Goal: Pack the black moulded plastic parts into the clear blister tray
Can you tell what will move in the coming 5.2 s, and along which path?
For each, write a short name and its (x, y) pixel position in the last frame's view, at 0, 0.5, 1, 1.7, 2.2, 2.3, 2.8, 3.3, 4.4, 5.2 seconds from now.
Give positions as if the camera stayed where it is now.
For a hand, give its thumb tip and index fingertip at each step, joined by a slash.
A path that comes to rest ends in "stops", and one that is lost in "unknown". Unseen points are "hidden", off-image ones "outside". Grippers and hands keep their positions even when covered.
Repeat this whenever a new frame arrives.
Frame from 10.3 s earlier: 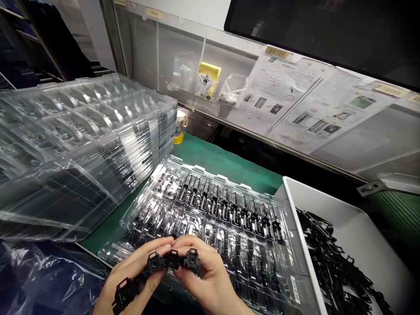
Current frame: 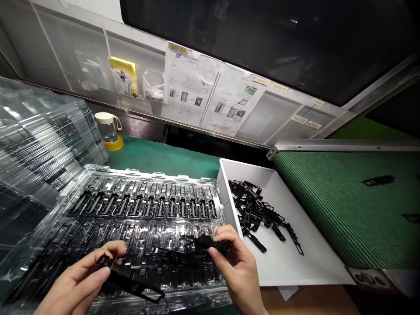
bunch of black moulded plastic parts: (187, 255) (157, 268) (150, 276) (141, 277) (129, 275) (128, 275) (152, 280) (151, 277) (154, 286) (150, 298)
right hand: (213, 249)/(215, 246) (203, 253)/(196, 239) (198, 250)/(191, 248) (172, 283)/(165, 268) (204, 261)/(197, 246) (196, 270)/(188, 246) (179, 267)/(167, 256) (169, 252)/(168, 255) (173, 262)/(168, 261) (171, 257)/(172, 259)

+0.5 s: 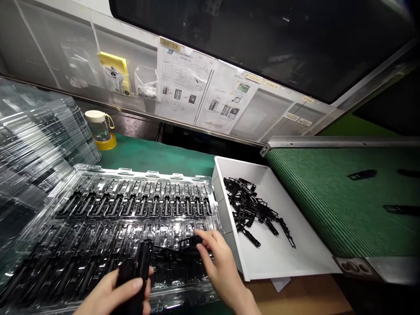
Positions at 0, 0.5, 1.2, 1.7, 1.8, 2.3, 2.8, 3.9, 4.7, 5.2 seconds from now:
bunch of black moulded plastic parts: (150, 267) (143, 275) (133, 276) (120, 276) (119, 275) (144, 279) (142, 276) (146, 285) (141, 297) (142, 297)
right hand: (196, 249)/(189, 236) (191, 247)/(184, 245) (164, 281)/(158, 266) (198, 258)/(191, 243) (190, 267)/(182, 243) (172, 264)/(160, 255) (161, 250)/(160, 253) (165, 260)/(161, 259) (163, 255)/(164, 257) (164, 257)/(162, 256)

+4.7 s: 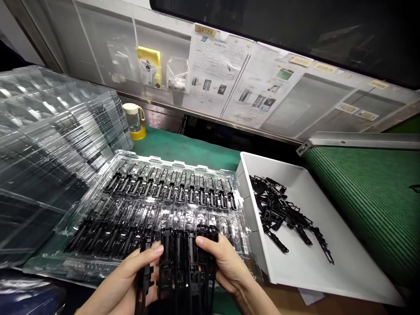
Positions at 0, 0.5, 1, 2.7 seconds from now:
bunch of black moulded plastic parts: (177, 270) (178, 269) (185, 273) (187, 273)
left hand: (168, 250)/(162, 251) (174, 253)/(171, 251) (173, 266)/(176, 253) (169, 274)/(176, 248)
right hand: (196, 237)/(195, 240) (197, 239)/(193, 239) (197, 282)/(194, 273) (215, 291)/(204, 273)

